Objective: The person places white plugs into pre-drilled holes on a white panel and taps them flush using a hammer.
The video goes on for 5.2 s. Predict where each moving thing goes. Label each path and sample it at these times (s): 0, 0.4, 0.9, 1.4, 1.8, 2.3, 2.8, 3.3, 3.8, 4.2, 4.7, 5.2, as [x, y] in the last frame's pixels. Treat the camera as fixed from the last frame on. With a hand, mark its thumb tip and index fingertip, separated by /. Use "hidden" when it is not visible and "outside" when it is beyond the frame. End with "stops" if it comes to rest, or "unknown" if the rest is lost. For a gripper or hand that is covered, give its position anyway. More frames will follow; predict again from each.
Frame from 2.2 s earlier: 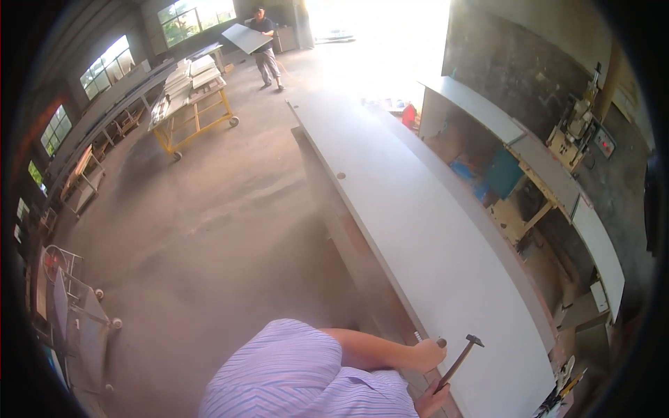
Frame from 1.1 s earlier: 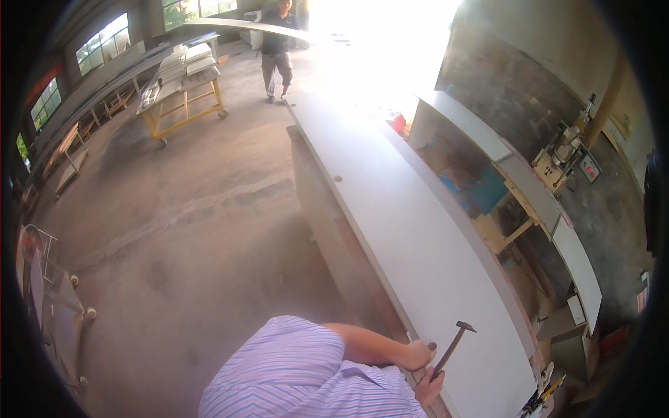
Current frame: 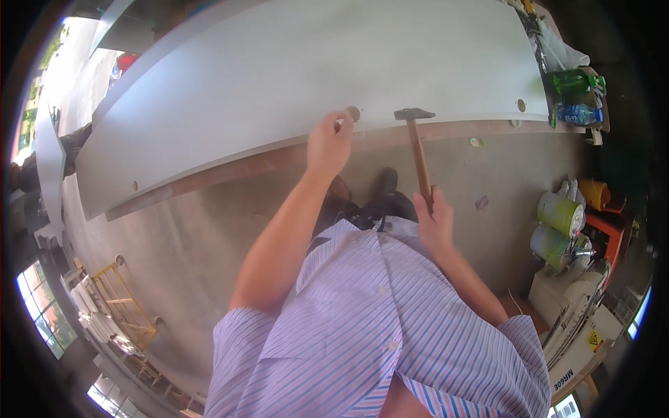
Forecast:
wooden-handled hammer: [419, 157] [419, 165] [411, 160] [410, 156] [397, 140] [404, 117] [414, 121] [429, 117] [422, 141] [414, 146] [412, 149] [410, 137]
strip of white plastic plugs: [340, 125] [348, 133] [351, 136] hidden hidden hidden hidden [349, 145] [347, 160] [347, 160] [340, 158] [335, 151]
left hand: [349, 119]/[346, 119] [355, 115]/[349, 118] [356, 118]/[352, 120] [356, 120]/[354, 122] [355, 120]/[347, 121] [349, 117]/[343, 118] [355, 133]/[348, 126] [362, 131]/[349, 117] [362, 146]/[353, 120] [363, 145]/[356, 120] [364, 144]/[358, 115] [348, 148]/[341, 144]
right hand: [415, 194]/[422, 200] [414, 201]/[421, 205] [409, 195]/[414, 198] [410, 188]/[419, 193] [403, 176]/[414, 180] [413, 156]/[422, 160] [416, 161]/[423, 165] [429, 158]/[433, 164] [424, 179]/[429, 185] [416, 182]/[423, 187] [415, 183]/[422, 187] [416, 173]/[423, 179]

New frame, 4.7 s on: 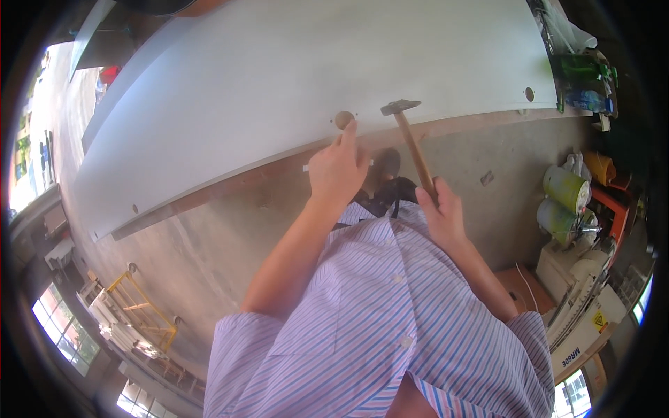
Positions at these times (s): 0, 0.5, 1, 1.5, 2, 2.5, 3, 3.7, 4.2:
wooden-handled hammer: [415, 150] [412, 139] [400, 136] [398, 138] [391, 141] [392, 134] [378, 150] [382, 142] [440, 154]
strip of white plastic plugs: [338, 165] [332, 159] [320, 129] [323, 125] [316, 131] [315, 131] [309, 139] [298, 159] hidden
left hand: [363, 147]/[354, 116] [345, 155]/[337, 150] [335, 125]/[329, 122] [335, 123]/[331, 115] [332, 128]/[331, 124] [331, 131]/[333, 126] [322, 135]/[322, 131] [306, 158]/[303, 153] [350, 149]/[343, 127]
right hand: [420, 189]/[427, 191] [419, 179]/[428, 183] [409, 174]/[421, 180] [407, 179]/[415, 181] [401, 181]/[413, 183] [397, 174]/[409, 178] [394, 179]/[405, 180] [394, 172]/[405, 171] [437, 185]/[443, 189]

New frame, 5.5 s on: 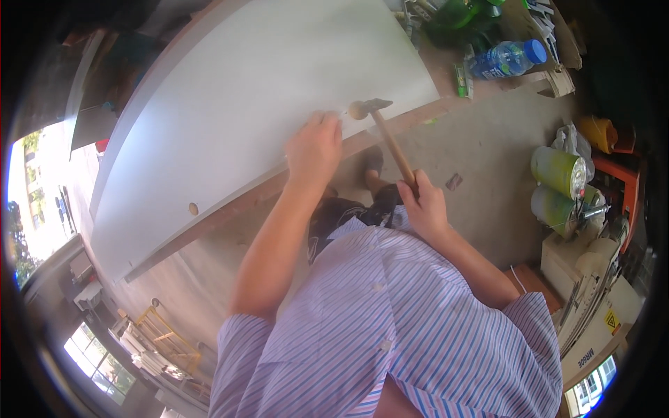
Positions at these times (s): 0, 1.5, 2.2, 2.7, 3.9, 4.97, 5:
wooden-handled hammer: [392, 144] [389, 146] [403, 143] [415, 139] stops
strip of white plastic plugs: [321, 127] [313, 134] [332, 147] [348, 114] [344, 115] [347, 141] [353, 138]
left hand: [337, 125]/[332, 123] [322, 132]/[319, 131] [355, 140]/[352, 139] [365, 111]/[360, 111] [360, 115]/[357, 113] [365, 128]/[360, 124] [375, 126]/[370, 120]
right hand: [400, 183]/[411, 187] [392, 178]/[402, 181] [405, 178]/[414, 180] [415, 174]/[424, 178] [411, 169]/[421, 172] stops

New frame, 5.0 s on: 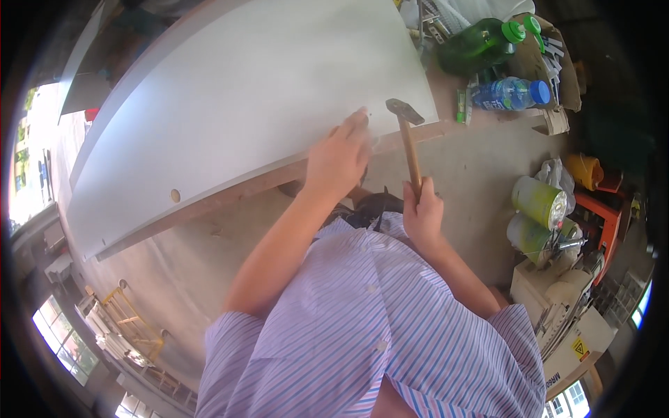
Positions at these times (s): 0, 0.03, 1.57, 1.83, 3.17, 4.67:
wooden-handled hammer: [410, 153] [410, 153] [128, 238] [117, 241] [121, 249] [119, 252]
strip of white plastic plugs: [343, 148] [349, 146] [127, 272] [110, 250] [112, 234] [113, 234]
left hand: [363, 139]/[359, 134] [373, 138]/[369, 132] [128, 276]/[133, 273] [109, 253]/[113, 252] [112, 237]/[112, 235] [112, 237]/[114, 235]
right hand: [406, 185]/[414, 186] [405, 186]/[413, 187] [138, 251]/[147, 255] [124, 253]/[132, 263] [124, 262]/[130, 272] [120, 264]/[128, 273]

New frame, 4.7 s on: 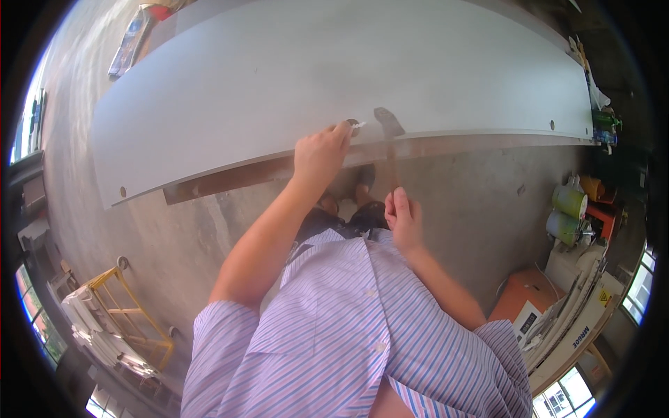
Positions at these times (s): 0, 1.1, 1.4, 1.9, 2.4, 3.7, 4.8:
wooden-handled hammer: [392, 162] [384, 163] [377, 161] [379, 160] [388, 158] [440, 129] [382, 107]
strip of white plastic plugs: [349, 130] [339, 129] [329, 136] [325, 139] [328, 142] [372, 161] hidden
left hand: [347, 133]/[344, 134] [340, 135]/[337, 133] [329, 140]/[325, 139] [325, 145]/[321, 145] [328, 147]/[324, 146] [372, 162]/[372, 162] [364, 190]/[370, 179]
right hand: [397, 187]/[389, 212] [391, 188]/[386, 214] [388, 184]/[386, 210] [390, 182]/[386, 210] [391, 183]/[386, 209] [410, 173]/[403, 174] [383, 177]/[384, 177]

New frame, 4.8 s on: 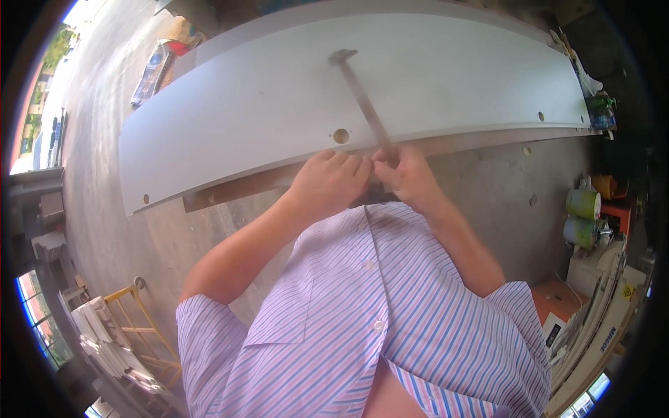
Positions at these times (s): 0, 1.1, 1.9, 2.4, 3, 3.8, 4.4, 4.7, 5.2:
wooden-handled hammer: [367, 107] [395, 128] [390, 160] [366, 158] [366, 151] [360, 161] [367, 162] [373, 162] [395, 150]
strip of white plastic plugs: hidden hidden [312, 138] [322, 137] [323, 138] [301, 153] [312, 150] [317, 151] [342, 153]
left hand: [360, 178]/[363, 166] [335, 178]/[342, 196] [314, 140]/[312, 138] [323, 140]/[320, 139] [325, 142]/[321, 143] [304, 154]/[302, 154] [312, 154]/[310, 153] [319, 151]/[316, 150] [344, 157]/[341, 155]
right hand: [374, 164]/[377, 166] [397, 175]/[406, 179] [401, 194]/[401, 201] [379, 187]/[384, 194] [374, 181]/[383, 191] [372, 183]/[382, 192] [375, 184]/[384, 193] [381, 184]/[389, 191] [398, 177]/[404, 189]

